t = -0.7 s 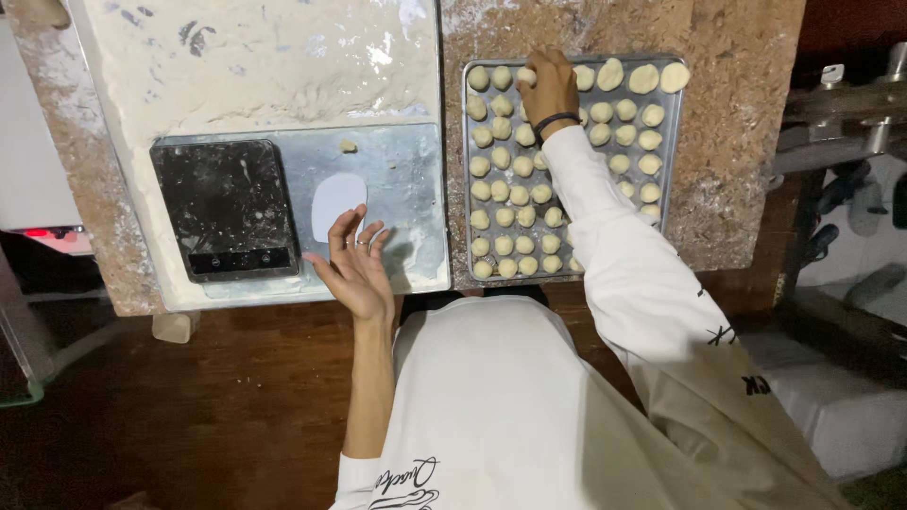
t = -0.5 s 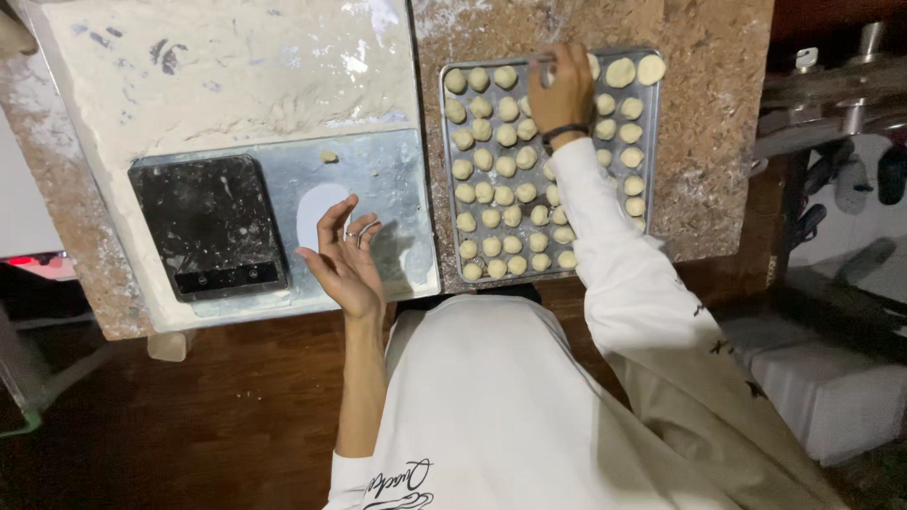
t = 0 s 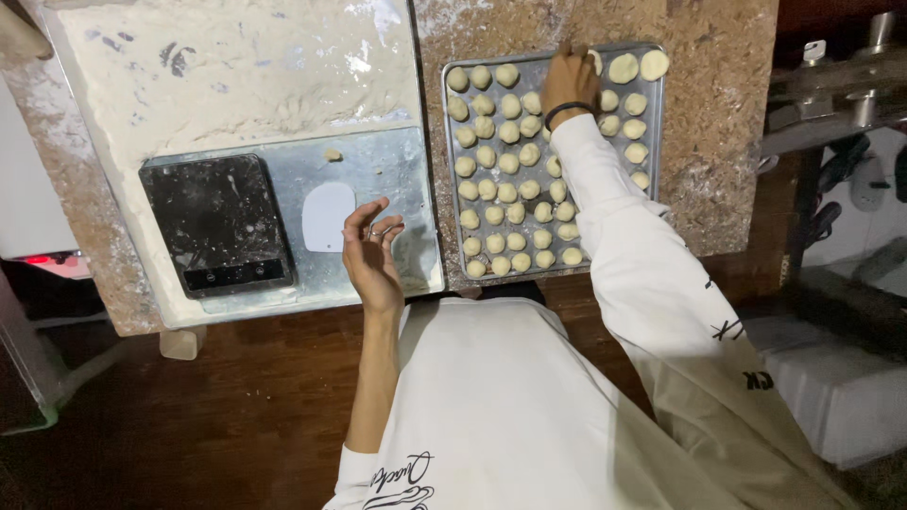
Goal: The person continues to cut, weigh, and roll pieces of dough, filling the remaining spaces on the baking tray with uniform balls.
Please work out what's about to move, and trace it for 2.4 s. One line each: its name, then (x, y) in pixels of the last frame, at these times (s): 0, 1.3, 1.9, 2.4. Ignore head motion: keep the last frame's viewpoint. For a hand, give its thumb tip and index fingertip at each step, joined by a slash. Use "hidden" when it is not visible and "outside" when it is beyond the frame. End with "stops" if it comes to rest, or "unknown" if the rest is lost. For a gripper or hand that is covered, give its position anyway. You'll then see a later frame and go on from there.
left hand: (349, 240)/(376, 216) (319, 276)/(405, 201) (347, 270)/(437, 197) (385, 294)/(474, 227)
right hand: (555, 81)/(569, 55) (372, 402)/(358, 318) (401, 437)/(388, 340) (450, 417)/(443, 320)

